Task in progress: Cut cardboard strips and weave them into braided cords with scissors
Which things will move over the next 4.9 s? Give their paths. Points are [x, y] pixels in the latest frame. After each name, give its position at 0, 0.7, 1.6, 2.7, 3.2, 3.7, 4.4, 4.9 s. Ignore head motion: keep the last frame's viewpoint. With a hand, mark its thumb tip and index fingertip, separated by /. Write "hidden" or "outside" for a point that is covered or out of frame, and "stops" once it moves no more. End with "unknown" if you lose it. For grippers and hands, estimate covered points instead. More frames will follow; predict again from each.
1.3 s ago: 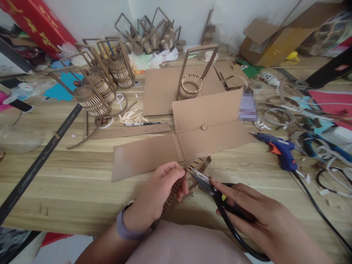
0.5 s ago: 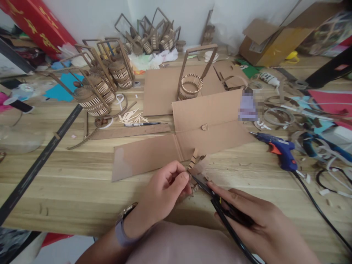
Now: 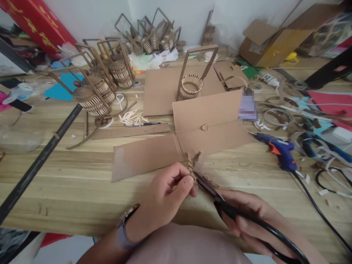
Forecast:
black-handled scissors: [228, 208] [247, 177] [248, 176] [248, 176] [248, 176] [248, 176] [255, 193] [225, 199]
partly peeled corrugated cardboard strip: [191, 170] [197, 174] [203, 178] [203, 176] [203, 178] [193, 172] [190, 167] [191, 166]
left hand: [193, 176]/[190, 190] [196, 179]/[196, 190] [203, 188]/[205, 195] [199, 185]/[205, 193] [198, 188]/[201, 201] [189, 172]/[190, 187] [187, 166]/[190, 181] [189, 168]/[190, 182]
right hand: [231, 218]/[204, 193] [239, 183]/[235, 170] [212, 190]/[203, 187] [212, 194]/[205, 193] [214, 188]/[209, 188] [227, 177]/[225, 173] [252, 201]/[241, 173] [225, 204]/[212, 179]

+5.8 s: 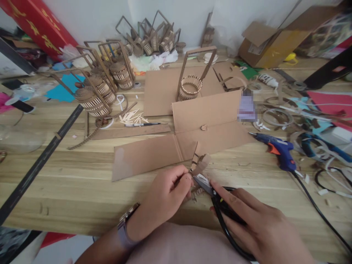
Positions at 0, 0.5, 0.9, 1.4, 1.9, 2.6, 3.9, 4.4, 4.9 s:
black-handled scissors: [222, 203] [234, 209] [245, 177] [247, 176] [247, 176] [247, 176] [247, 176] [245, 179] [253, 182]
partly peeled corrugated cardboard strip: [193, 169] [194, 170] [197, 171] [201, 180] [204, 184] [202, 180] [201, 180] [188, 167] [187, 166]
left hand: [190, 174]/[187, 193] [191, 174]/[192, 192] [193, 173]/[190, 191] [202, 189]/[202, 203] [201, 194]/[202, 209] [199, 188]/[201, 203] [198, 189]/[204, 196] [185, 171]/[183, 182] [186, 168]/[187, 178]
right hand: [223, 208]/[209, 181] [227, 213]/[214, 198] [246, 180]/[242, 167] [211, 189]/[204, 187] [212, 187]/[210, 198] [213, 192]/[208, 194] [213, 188]/[206, 189] [241, 180]/[240, 174] [253, 196]/[248, 174]

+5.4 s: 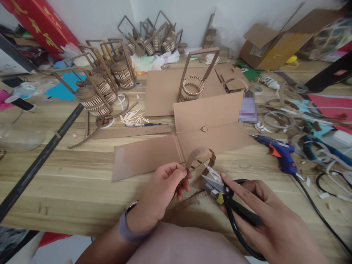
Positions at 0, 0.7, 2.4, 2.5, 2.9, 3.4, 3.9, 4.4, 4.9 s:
black-handled scissors: [231, 202] [226, 202] [249, 181] [250, 181] [254, 180] stops
partly peeled corrugated cardboard strip: [190, 169] [192, 169] [200, 173] [201, 173] [201, 179] [206, 186] [203, 180] [205, 186] [202, 181]
left hand: [188, 171]/[187, 180] [191, 171]/[188, 183] [194, 175]/[195, 188] [196, 175]/[198, 187] [199, 184]/[203, 194] [200, 194]/[202, 205] [203, 188]/[204, 194] [201, 191]/[203, 206] [198, 187]/[205, 195]
right hand: [228, 207]/[218, 176] [229, 207]/[212, 179] [250, 184]/[247, 170] [239, 187]/[235, 172] [206, 186]/[201, 182] [212, 187]/[208, 194] [212, 188]/[208, 190] [215, 187]/[210, 191] [210, 192]/[205, 193]

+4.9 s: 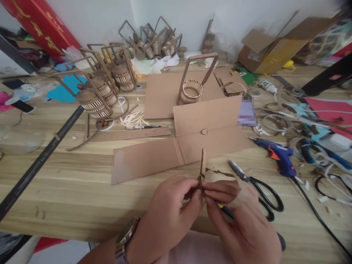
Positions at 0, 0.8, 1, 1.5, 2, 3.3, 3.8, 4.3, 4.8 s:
black-handled scissors: [253, 183] [253, 183] [253, 183] [253, 183] [253, 183] [257, 187] [235, 210] [228, 208] [225, 212]
partly peeled corrugated cardboard strip: [201, 185] [200, 183] [199, 181] [200, 182] [198, 180] [194, 174] [193, 173] [193, 172] [195, 176]
left hand: [198, 191]/[204, 199] [197, 188]/[202, 205] [197, 189]/[203, 202] [199, 190]/[205, 200] [195, 187]/[201, 198] [193, 178]/[195, 189] [190, 179]/[192, 189] [193, 179]/[194, 190] [191, 182]/[192, 198]
right hand: [209, 196]/[204, 197] [207, 194]/[204, 193] [209, 197]/[201, 194] [211, 194]/[206, 194] [209, 195]/[202, 191] [258, 196]/[257, 181] [237, 218]/[220, 187] [233, 217]/[216, 187] [231, 214]/[213, 188]

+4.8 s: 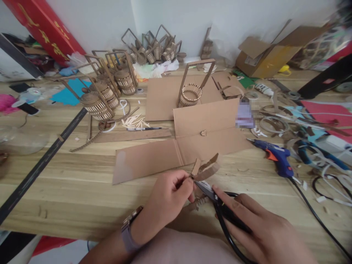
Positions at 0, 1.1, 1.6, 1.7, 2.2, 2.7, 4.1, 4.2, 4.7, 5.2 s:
black-handled scissors: [223, 209] hidden [251, 180] stops
partly peeled corrugated cardboard strip: [195, 175] [199, 174] [204, 184] [204, 185] [207, 191] [205, 185] [202, 182] stops
left hand: [191, 180]/[192, 196] [195, 179]/[196, 195] [202, 191]/[204, 199] [205, 191]/[204, 201] [202, 194]/[204, 206] [201, 190]/[205, 197] [197, 187]/[202, 198] [197, 187]/[203, 198] [201, 187]/[204, 199] [200, 187]/[203, 199]

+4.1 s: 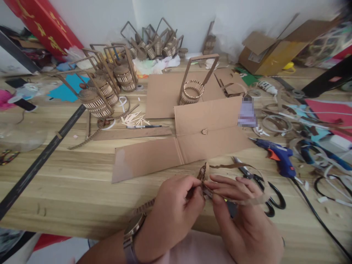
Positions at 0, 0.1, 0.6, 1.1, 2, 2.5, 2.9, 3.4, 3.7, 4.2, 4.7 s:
black-handled scissors: [256, 180] [256, 180] [256, 180] [256, 180] [256, 180] [242, 194] [231, 204] [225, 203] [225, 203] [223, 210] [247, 211]
partly peeled corrugated cardboard strip: [203, 182] [204, 182] [205, 182] [204, 183] [197, 174] [190, 168] [193, 170] [194, 169] [195, 170] [199, 174] [199, 175]
left hand: [198, 187]/[203, 199] [198, 187]/[204, 198] [203, 187]/[205, 199] [202, 187]/[204, 199] [193, 177]/[195, 192] [193, 169]/[193, 182] [196, 169]/[194, 183] [196, 170]/[195, 183] [195, 171]/[194, 185] [195, 178]/[192, 197] [195, 179]/[195, 194]
right hand: [215, 193]/[210, 194] [215, 191]/[211, 192] [218, 188]/[212, 189] [211, 190]/[205, 191] [225, 184]/[223, 182] unknown

